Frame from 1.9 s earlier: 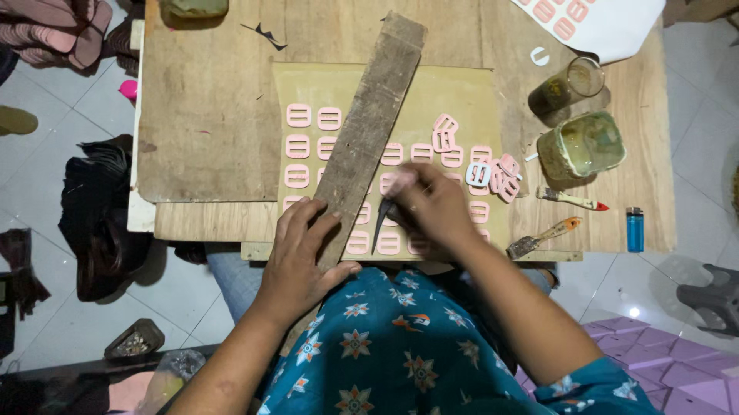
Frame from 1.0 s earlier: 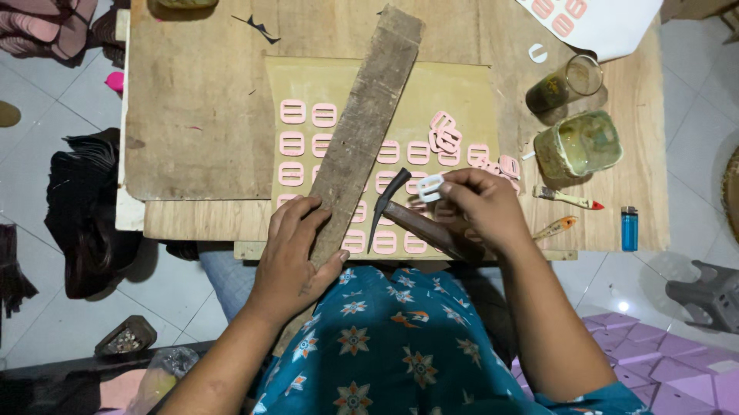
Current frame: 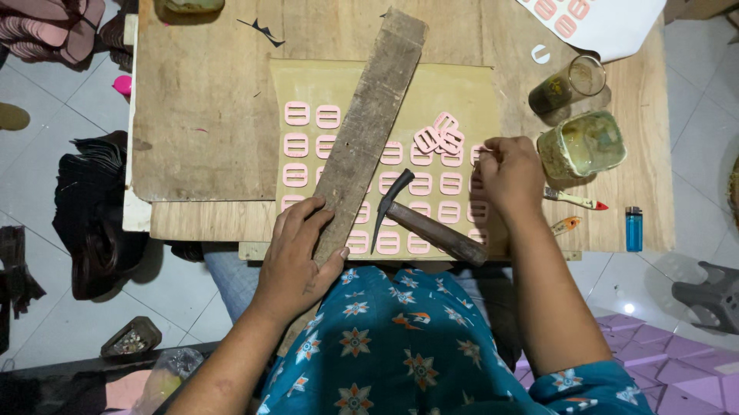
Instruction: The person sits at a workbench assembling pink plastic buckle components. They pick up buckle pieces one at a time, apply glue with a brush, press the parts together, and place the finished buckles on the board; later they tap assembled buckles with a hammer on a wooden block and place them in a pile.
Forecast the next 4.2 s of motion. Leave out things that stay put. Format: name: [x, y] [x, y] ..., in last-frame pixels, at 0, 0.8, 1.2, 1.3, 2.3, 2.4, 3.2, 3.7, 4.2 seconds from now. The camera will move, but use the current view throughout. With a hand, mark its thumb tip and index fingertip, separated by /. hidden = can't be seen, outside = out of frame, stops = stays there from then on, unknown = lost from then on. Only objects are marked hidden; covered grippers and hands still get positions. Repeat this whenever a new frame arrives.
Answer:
pink plastic buckle: hidden [486, 173] [489, 179] [495, 164] [436, 139] stops
pink plastic buckle: hidden hidden hidden [502, 223] [502, 223] [502, 223] [488, 202] [463, 178] [329, 225]
right hand: [477, 155]/[486, 145] [504, 161]/[506, 149] [489, 181]/[504, 173] [498, 169]/[508, 167] [516, 150]/[517, 144] [521, 174]/[525, 170] [501, 217]/[506, 209] [473, 190]/[477, 181] [353, 240]/[347, 220]

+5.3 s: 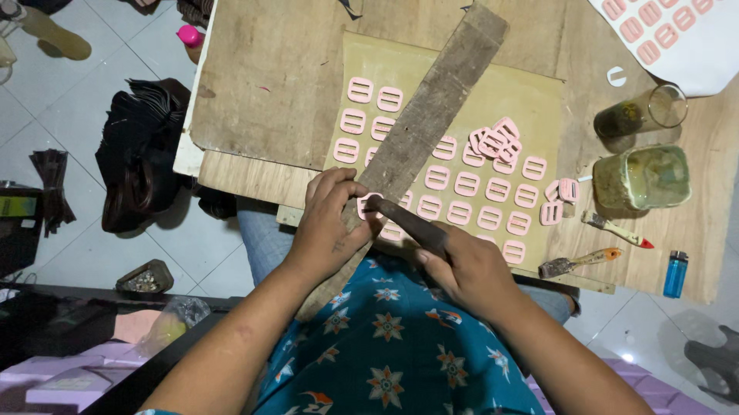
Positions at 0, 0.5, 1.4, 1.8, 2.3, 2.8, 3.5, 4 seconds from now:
hammer with wooden handle: [413, 226] [398, 227] [431, 241] [395, 234] [449, 221] [461, 226] stops
pink plastic buckle: [368, 206] [371, 206] [370, 205] [372, 205] [378, 215] [434, 189] [497, 154] [497, 154]
pink plastic buckle: [568, 190] [568, 190] [568, 190] [568, 190] [568, 190] [568, 190] [570, 184] [390, 238]
left hand: [376, 223]/[363, 192] [377, 226]/[351, 177] [366, 227]/[353, 185] [349, 220]/[341, 182] [379, 236]/[373, 201] [383, 262]/[376, 201] [378, 245]/[370, 197] [386, 255]/[383, 218]
right hand: [420, 255]/[421, 230] [402, 251]/[412, 232] [420, 259]/[421, 236] [401, 260]/[411, 243] [446, 245]/[462, 218] [435, 195]/[437, 177] [556, 188]/[562, 187] [399, 233]/[393, 219]

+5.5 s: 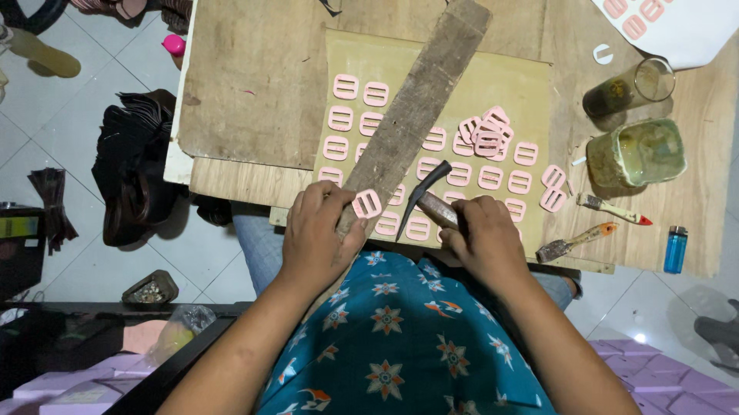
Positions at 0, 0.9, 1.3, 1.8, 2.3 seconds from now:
hammer with wooden handle: [441, 211] [405, 217] [411, 214] [425, 205] [410, 220]
right hand: [444, 234]/[456, 205] [403, 239]/[397, 217] [389, 230]/[384, 200] [407, 226]/[398, 195] [402, 248]/[391, 215]

